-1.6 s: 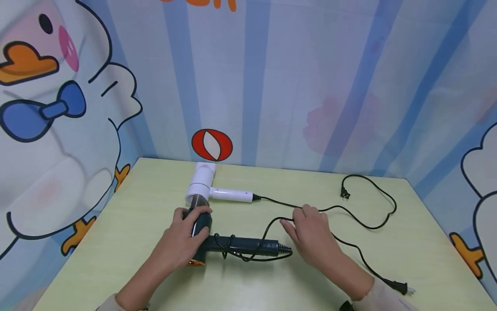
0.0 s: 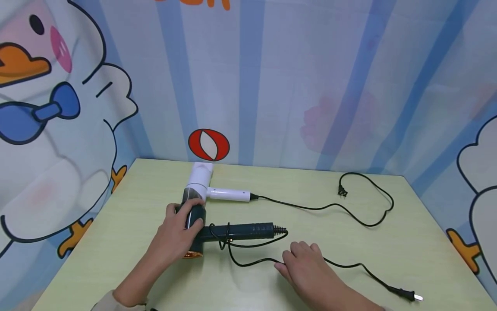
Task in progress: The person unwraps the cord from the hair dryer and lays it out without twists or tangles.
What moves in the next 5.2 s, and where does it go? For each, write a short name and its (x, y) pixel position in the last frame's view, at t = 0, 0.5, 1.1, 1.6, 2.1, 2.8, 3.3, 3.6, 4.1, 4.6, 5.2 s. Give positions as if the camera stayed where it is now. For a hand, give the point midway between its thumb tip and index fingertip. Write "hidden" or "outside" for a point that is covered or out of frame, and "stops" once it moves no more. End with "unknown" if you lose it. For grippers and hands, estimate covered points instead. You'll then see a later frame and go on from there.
black power cord of the dark green hair dryer: (260, 260) (263, 248) (271, 248) (275, 217) (274, 224) (276, 244) (274, 265) (274, 266) (273, 261) (281, 243) (294, 224)
right hand: (280, 259) (285, 247) (290, 229) (294, 213) (297, 205) (297, 229) (293, 252) (293, 254) (291, 250) (293, 237) (300, 225)

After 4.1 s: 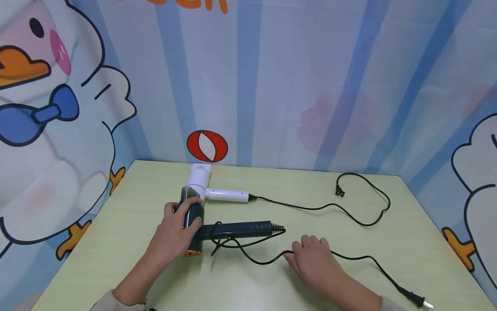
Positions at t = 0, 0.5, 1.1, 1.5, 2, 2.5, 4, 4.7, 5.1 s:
black power cord of the dark green hair dryer: (272, 261) (279, 243) (292, 224) (293, 224) (296, 225) (301, 220) (297, 205) (300, 220) (300, 242)
right hand: (289, 250) (291, 237) (298, 225) (300, 225) (301, 225) (306, 220) (313, 189) (315, 198) (318, 208)

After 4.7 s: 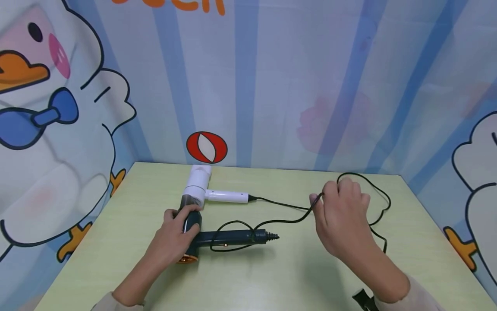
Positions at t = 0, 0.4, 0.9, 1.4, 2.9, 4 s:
dark green hair dryer: (207, 238) (204, 235) (200, 234) (191, 234) (161, 231) (159, 230)
black power cord of the dark green hair dryer: (299, 220) (299, 243) (295, 241) (298, 240) (310, 251) (308, 247)
left hand: (202, 211) (198, 209) (195, 208) (185, 209) (162, 207) (161, 207)
right hand: (314, 198) (317, 208) (310, 211) (322, 211) (353, 236) (334, 240)

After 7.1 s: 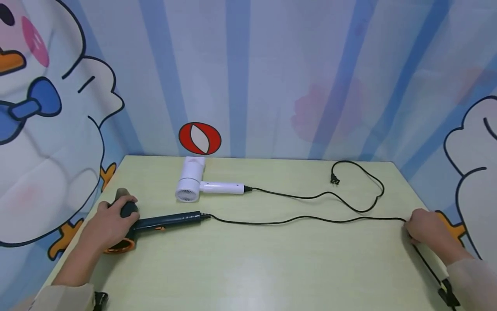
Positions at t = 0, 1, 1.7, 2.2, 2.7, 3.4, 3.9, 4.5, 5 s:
black power cord of the dark green hair dryer: hidden (331, 238) (303, 224) (294, 208) (297, 204) (301, 205) (307, 222) (310, 240) (309, 240)

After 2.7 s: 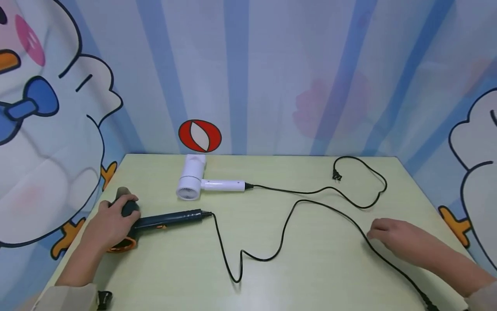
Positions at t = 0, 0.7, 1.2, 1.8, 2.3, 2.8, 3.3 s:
black power cord of the dark green hair dryer: (299, 201) (303, 202) (310, 219) (312, 238) (311, 237) (318, 231) (345, 224)
right hand: (359, 232) (367, 263) (350, 272) (296, 285) (314, 232) (341, 228) (391, 229)

